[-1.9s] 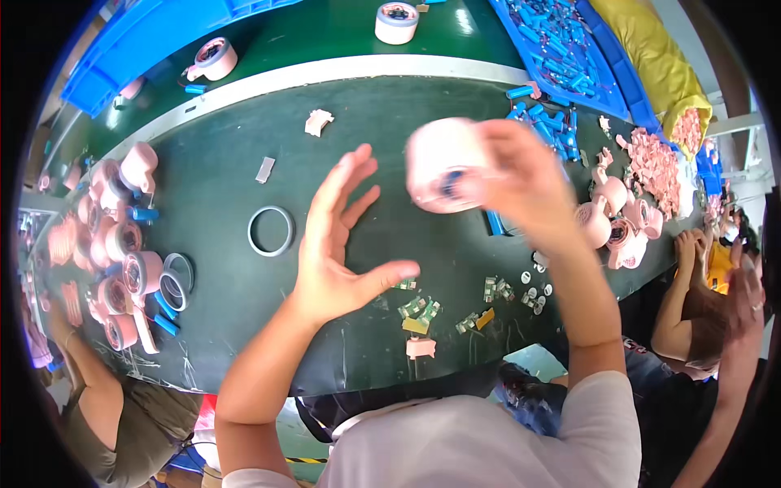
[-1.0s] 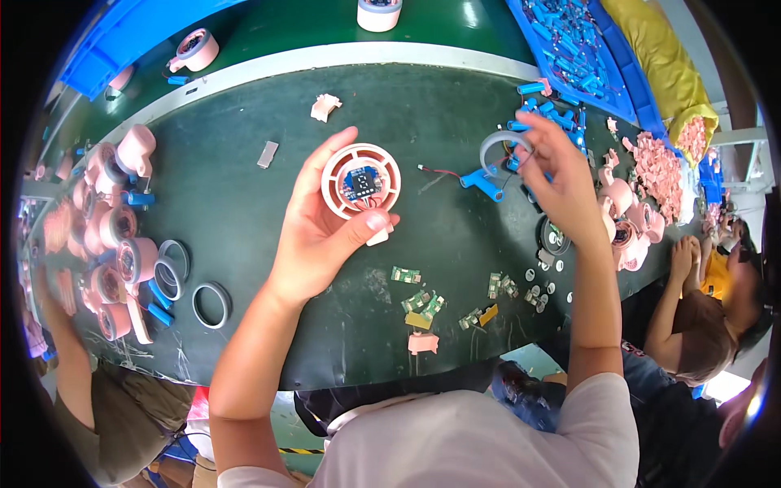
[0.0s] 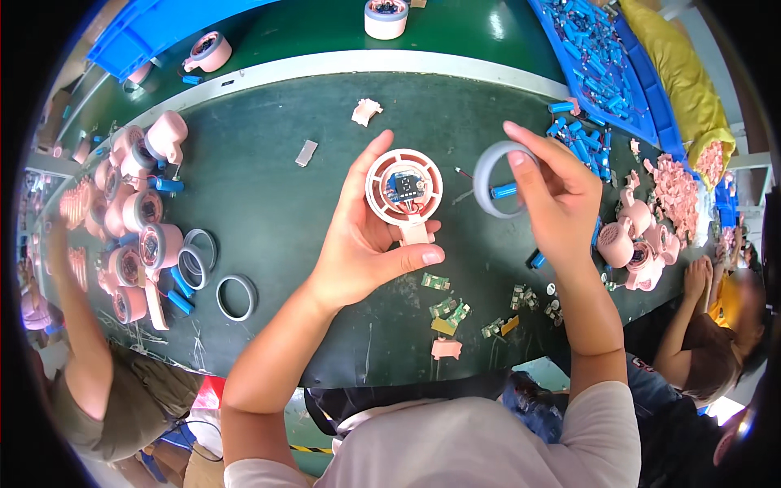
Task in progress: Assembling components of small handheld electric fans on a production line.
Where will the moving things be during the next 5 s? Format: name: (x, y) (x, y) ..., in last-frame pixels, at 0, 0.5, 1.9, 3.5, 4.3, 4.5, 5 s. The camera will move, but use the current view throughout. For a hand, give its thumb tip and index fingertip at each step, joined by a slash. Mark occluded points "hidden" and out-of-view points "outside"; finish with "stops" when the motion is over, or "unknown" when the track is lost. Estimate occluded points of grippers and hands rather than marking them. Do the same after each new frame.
pink fan head: (404, 188) (417, 200) (400, 191) (405, 193) (408, 181) (437, 198) (423, 196)
gray plastic ring: (505, 179) (454, 209) (457, 261) (405, 191) (410, 181) (443, 201) (426, 196)
left hand: (442, 254)/(384, 134) (449, 266)/(401, 142) (443, 259)/(366, 127) (425, 234)/(393, 147) (428, 205)/(401, 148) (456, 228)/(450, 168) (442, 223)/(424, 165)
right hand: (510, 158)/(506, 125) (462, 187)/(463, 166) (458, 265)/(471, 225) (444, 184)/(445, 146) unknown

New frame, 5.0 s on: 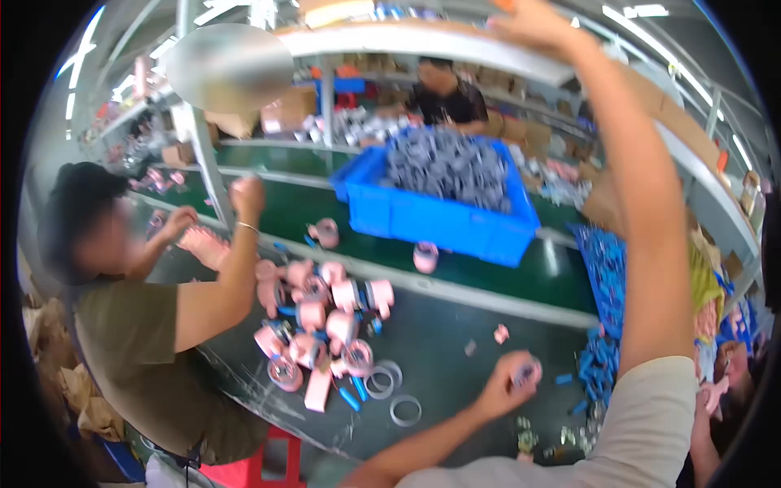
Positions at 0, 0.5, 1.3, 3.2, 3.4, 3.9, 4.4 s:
pink fan head: (525, 373) (483, 344) stops
gray plastic ring: (526, 373) (483, 343) stops
orange-handled cutting pliers: (504, 6) (520, 350) (501, 356) stops
left hand: (531, 387)/(529, 358) (478, 335)/(477, 326) stops
right hand: (493, 23)/(496, 0) (536, 368)/(534, 343) (526, 373)/(520, 364) (515, 389)/(517, 384) (515, 390)/(517, 385) (510, 392)/(512, 386) (520, 393)/(522, 386)

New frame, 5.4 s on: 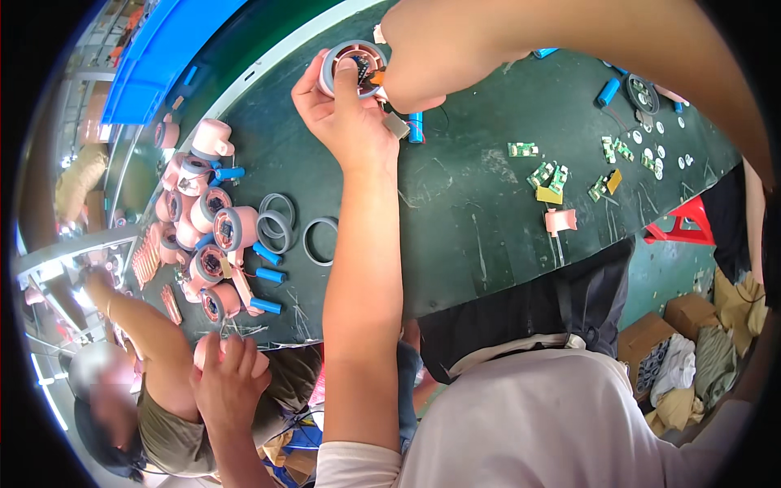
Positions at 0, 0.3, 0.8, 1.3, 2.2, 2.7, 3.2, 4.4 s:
pink fan head: (354, 71) (358, 71) (388, 69) (367, 81) (415, 96) outside outside outside
gray plastic ring: (354, 70) (359, 70) (389, 68) (367, 81) (415, 95) outside hidden hidden
orange-handled cutting pliers: (378, 77) (394, 72) (451, 60) (486, 49) (514, 70) (525, 81) stops
pink fan head: hidden hidden hidden hidden (675, 54) (675, 54) (669, 27) (416, 54)
left hand: (347, 64)/(322, 61) (357, 61)/(328, 57) (399, 48)/(373, 41) (363, 53)/(354, 41) (377, 57)/(379, 32) (438, 104)/(424, 65) (476, 92)/(468, 46) (428, 68)/(395, 43)
right hand: (424, 105)/(445, 94) (467, 86)/(479, 94) (509, 73)/(517, 77) (545, 74)/(538, 48) (459, 100)/(407, 17) outside (667, 55)/(663, 25) (625, 64)/(622, 45)

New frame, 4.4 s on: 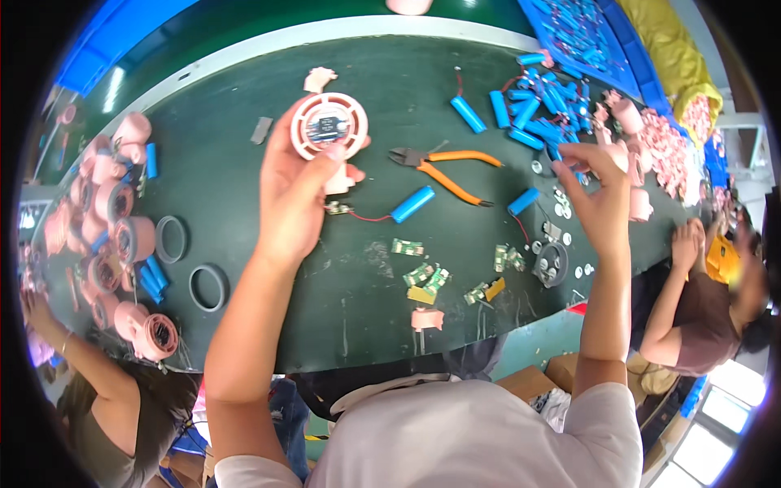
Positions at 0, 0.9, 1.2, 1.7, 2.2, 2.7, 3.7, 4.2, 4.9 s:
pink fan head: (328, 128) (374, 147) (367, 141) (367, 143) (365, 146) (372, 143) (296, 141) (290, 131) outside
gray plastic ring: (552, 264) (404, 141) (394, 176) (379, 177) (381, 170) (390, 160) (331, 144) (318, 119) outside
left hand: (337, 145)/(319, 98) (398, 218)/(354, 108) (401, 236)/(344, 99) (403, 247)/(330, 98) (400, 248)/(325, 102) (402, 244)/(328, 103) (386, 189)/(327, 101) (399, 173)/(305, 86) (453, 249)/(446, 240)
right hand: (556, 175)/(562, 156) (438, 118)/(404, 90) (418, 141)/(411, 83) (402, 167)/(404, 112) (404, 159)/(409, 108) (410, 152)/(403, 105) (349, 46)/(312, 93) (361, 29)/(343, 52) (165, 218)/(118, 234)

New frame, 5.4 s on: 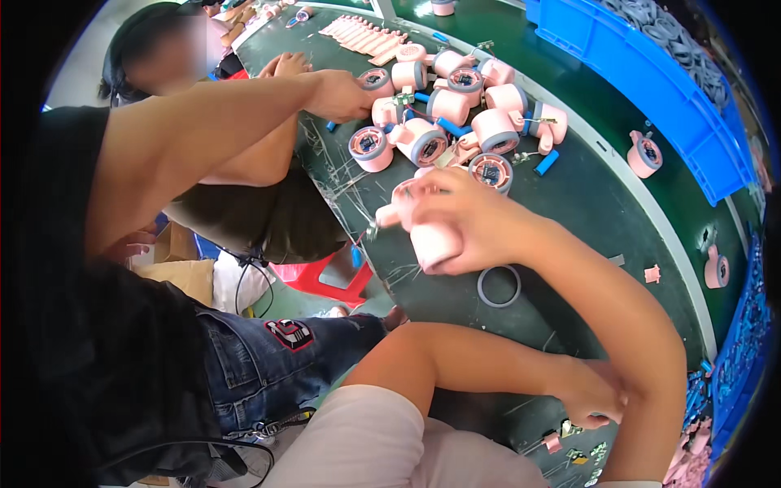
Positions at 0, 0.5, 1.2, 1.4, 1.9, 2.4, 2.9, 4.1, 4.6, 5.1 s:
pink fan head: (415, 199) (415, 211) (507, 242) (632, 242) (698, 326) (629, 407) (578, 475) (628, 397) (623, 404) (620, 404)
pink fan head: (436, 244) (456, 262) (598, 295) (630, 303) (670, 366) (670, 356) hidden hidden hidden hidden
gray plastic ring: (498, 284) (498, 284) (498, 284) (498, 284) (498, 284) (498, 284) (559, 347) (624, 412) (613, 418) (607, 416)
left hand: (598, 419)/(607, 414) (451, 335)/(463, 330) (586, 401)/(594, 398) (595, 419)/(604, 416) (623, 394)/(658, 378) (592, 441)/(653, 398) (547, 478)/(600, 464) (596, 427)/(644, 375) (589, 437)/(643, 383) (586, 440)/(639, 384)
right hand: (442, 262)/(421, 220) (459, 264)/(428, 225) (511, 276)/(491, 253) (623, 282)/(620, 246) (682, 351)/(687, 331) (669, 358)/(675, 339) (559, 373)/(567, 369) (609, 427)/(640, 414) (603, 440)/(625, 437) (592, 443)/(619, 444)

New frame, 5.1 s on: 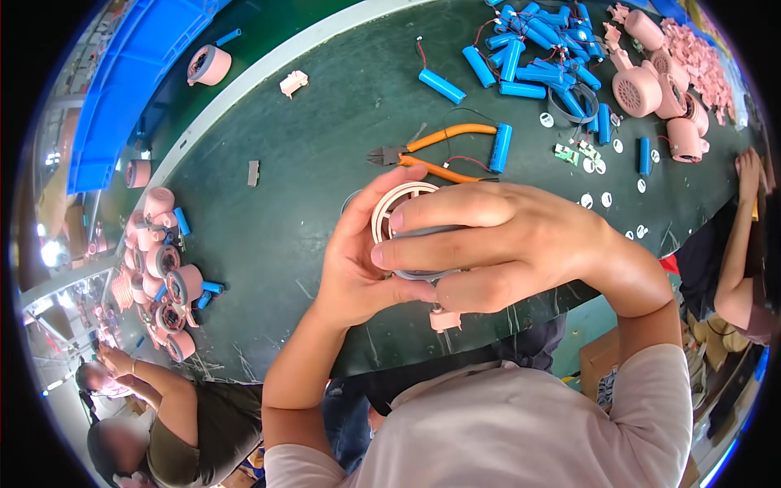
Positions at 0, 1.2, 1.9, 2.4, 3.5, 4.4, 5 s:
pink fan head: (409, 222) (432, 227) (427, 215) (395, 207) (418, 223) (378, 174) outside
gray plastic ring: (421, 250) (446, 224) (449, 212) (401, 202) (442, 224) (412, 176) outside
left hand: (438, 301)/(404, 165) (468, 259)/(447, 183) (467, 245)/(432, 174) (432, 233)/(382, 168) (461, 256)/(421, 187) (420, 224)/(308, 166) (414, 211)/(412, 185)
right hand: (440, 303)/(433, 288) (410, 200)/(394, 176) (166, 32)/(145, 13) (659, 99)/(684, 71) unknown

